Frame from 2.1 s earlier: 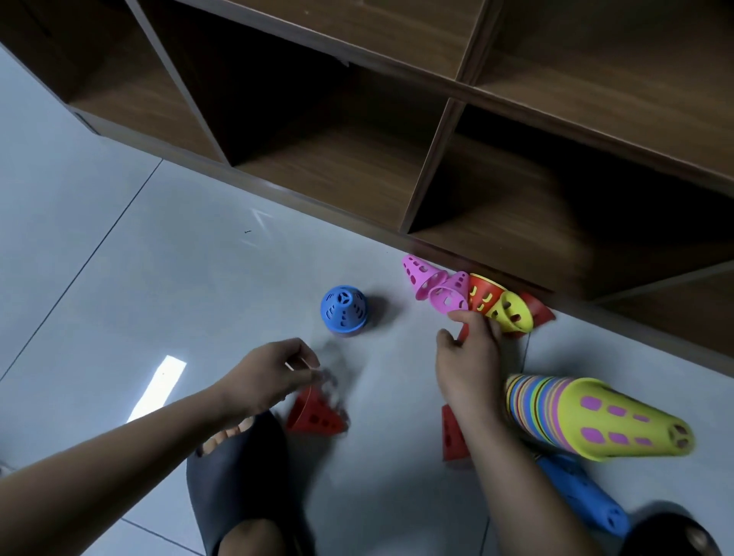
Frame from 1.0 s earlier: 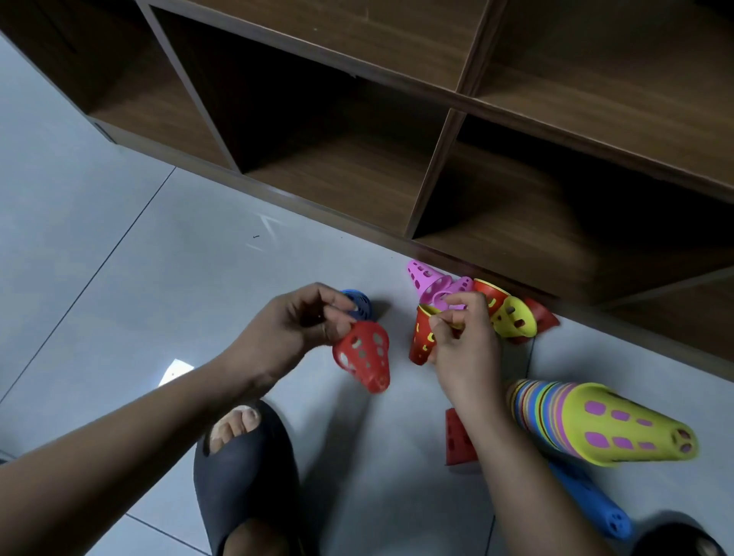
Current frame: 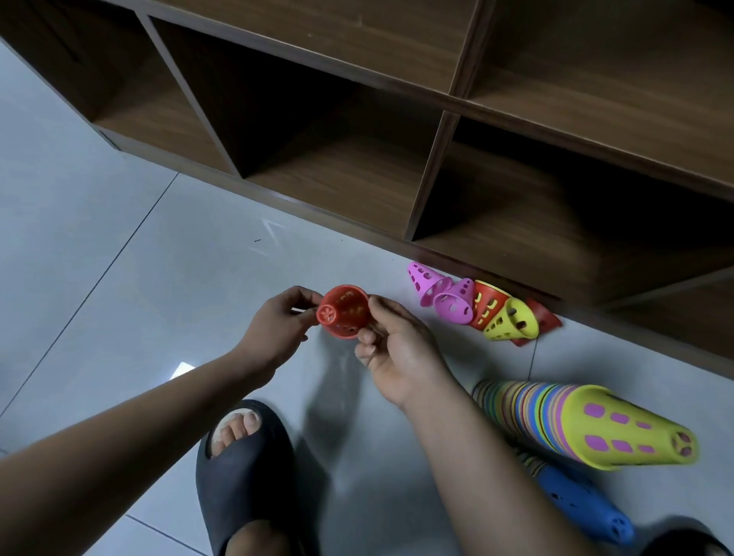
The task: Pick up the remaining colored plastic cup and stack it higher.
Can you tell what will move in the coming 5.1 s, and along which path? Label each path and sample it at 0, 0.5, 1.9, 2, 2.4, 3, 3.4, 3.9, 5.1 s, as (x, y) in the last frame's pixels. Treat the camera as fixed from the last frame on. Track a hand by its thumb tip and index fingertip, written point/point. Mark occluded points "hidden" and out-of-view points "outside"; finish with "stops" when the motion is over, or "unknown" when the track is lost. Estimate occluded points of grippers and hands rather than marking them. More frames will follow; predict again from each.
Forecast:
red cone cup with yellow one inside: (343, 311) (357, 304) (357, 304) (357, 304) (357, 304) (357, 304) (357, 304) hidden hidden
pink plastic cone cup: (427, 282) (427, 282) (427, 282) (427, 278) (419, 271) (448, 284) (377, 252) (362, 326) hidden
red plastic cone cup: hidden hidden (489, 443) (484, 440) (477, 433) (455, 385) (445, 303) (369, 297) (374, 308)
left hand: (319, 311)/(324, 309) (329, 289)/(338, 301) (432, 325)/(439, 277) (431, 320)/(439, 275) (438, 295)/(429, 257) (441, 289)/(436, 288) (344, 241)/(358, 243) (333, 284)/(340, 283) (447, 307)/(460, 294)
right hand: (366, 303)/(363, 302) (410, 399)/(416, 386) (450, 467)/(520, 446) (446, 471)/(517, 452) (450, 458)/(455, 455) (465, 398)/(452, 426) (460, 323)/(455, 348) (392, 301)/(386, 320) (465, 332)/(490, 317)

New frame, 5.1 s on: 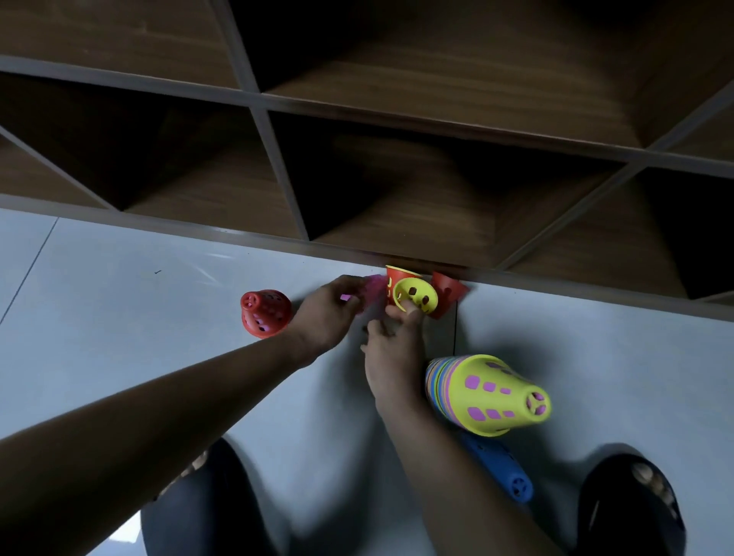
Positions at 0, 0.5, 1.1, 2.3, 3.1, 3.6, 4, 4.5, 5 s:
pink plastic cone cup: (369, 291) (310, 242) (244, 281) hidden hidden hidden hidden hidden hidden
yellow plastic cone cup: (414, 296) (359, 275) (281, 259) (263, 316) (263, 316) (263, 316) (263, 316) hidden hidden
red cone cup with yellow one inside: (396, 279) (396, 279) (396, 279) (396, 279) (384, 301) (277, 243) (241, 299) hidden hidden
red plastic cone cup: (447, 292) (447, 292) (447, 292) (442, 295) (434, 294) (387, 226) (291, 288) (289, 303) (285, 307)
left hand: (354, 298)/(366, 282) (271, 236)/(284, 224) (215, 285)/(235, 281) (342, 317)/(348, 314) (367, 290)/(380, 287) (238, 219)/(249, 213) (220, 277)/(234, 276) (226, 294)/(239, 296) (249, 309)/(252, 288)
right hand: (369, 320)/(387, 300) (353, 295)/(361, 296) (304, 276)/(296, 295) (443, 260)/(435, 266) (450, 291)/(442, 289) (399, 199)/(387, 200) (277, 258)/(270, 269) (295, 290)/(285, 296) (293, 318)/(290, 318)

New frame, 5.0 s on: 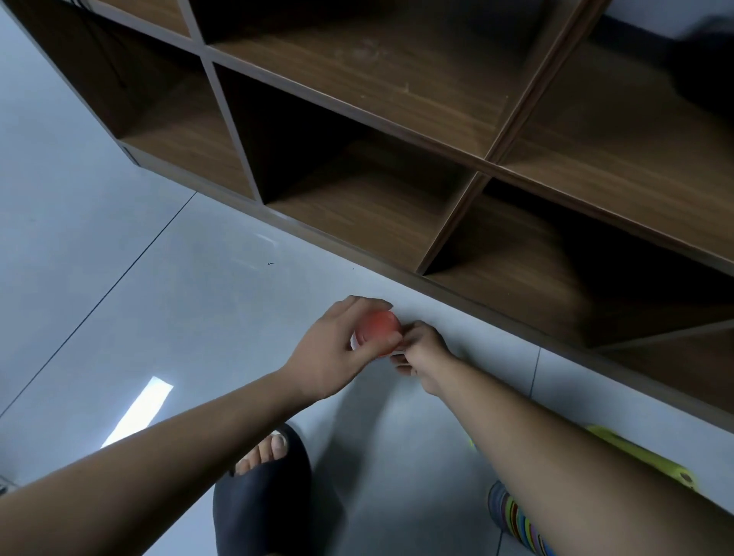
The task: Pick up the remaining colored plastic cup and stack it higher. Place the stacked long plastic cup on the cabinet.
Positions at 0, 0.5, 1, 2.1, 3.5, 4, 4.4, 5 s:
red plastic cone cup: (376, 328) (332, 321) (426, 341) outside (447, 502) outside outside hidden
short stack of cone cups: (374, 346) (361, 344) (427, 391) outside (464, 492) (530, 542) outside outside
blue-topped stack of cone cups: (514, 517) (514, 517) (514, 517) (514, 517) (500, 502) outside outside outside
left hand: (393, 329)/(390, 310) (337, 323)/(327, 302) (454, 359)/(444, 320) outside outside/(480, 493) outside unknown
right hand: (397, 342)/(388, 341) (376, 332)/(366, 333) (461, 386)/(441, 390) outside (537, 518)/(525, 509) outside outside outside

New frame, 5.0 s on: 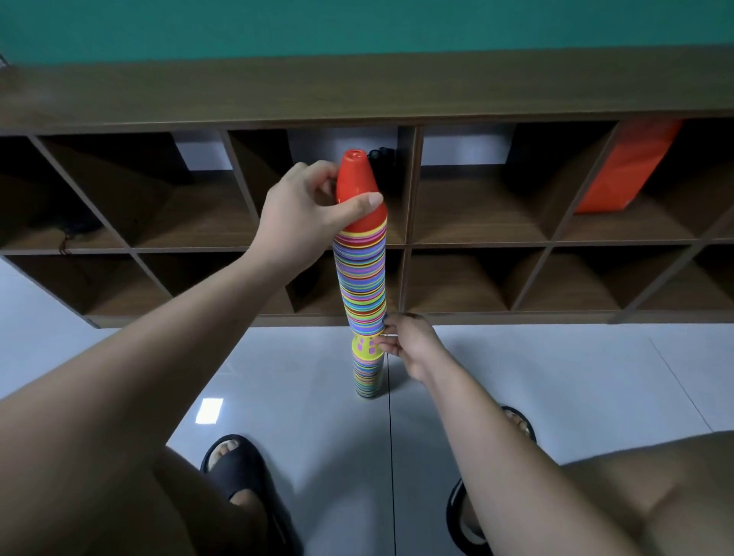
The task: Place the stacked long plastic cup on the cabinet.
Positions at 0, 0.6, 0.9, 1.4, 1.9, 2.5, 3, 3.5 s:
red plastic cone cup: (359, 190) (366, 251) (309, 235) (262, 222) (229, 184) (159, 14) (213, 25) (230, 41)
short stack of cone cups: (361, 258) (369, 297) (329, 282) (292, 265) (272, 229) (254, 71) (286, 51) (285, 57)
blue-topped stack of cone cups: (366, 310) (370, 329) (346, 320) (322, 307) (314, 272) (352, 129) (361, 74) (351, 69)
tall yellow-topped stack of cone cups: (368, 365) (368, 365) (368, 342) (358, 330) (377, 296) (488, 120) (490, 11) (478, 7)
left hand: (376, 195)/(351, 190) (385, 274)/(361, 258) (335, 243)/(320, 233) (289, 222)/(278, 221) (253, 183)/(243, 186) (192, 1)/(213, 51) (244, 14)/(261, 57) (263, 44)/(235, 90)
right hand: (387, 322)/(378, 323) (397, 369)/(390, 373) (390, 384)/(389, 385) (377, 389)/(375, 386) (405, 347)/(401, 351) (511, 206)/(524, 195) (535, 80)/(564, 50) (507, 89)/(565, 41)

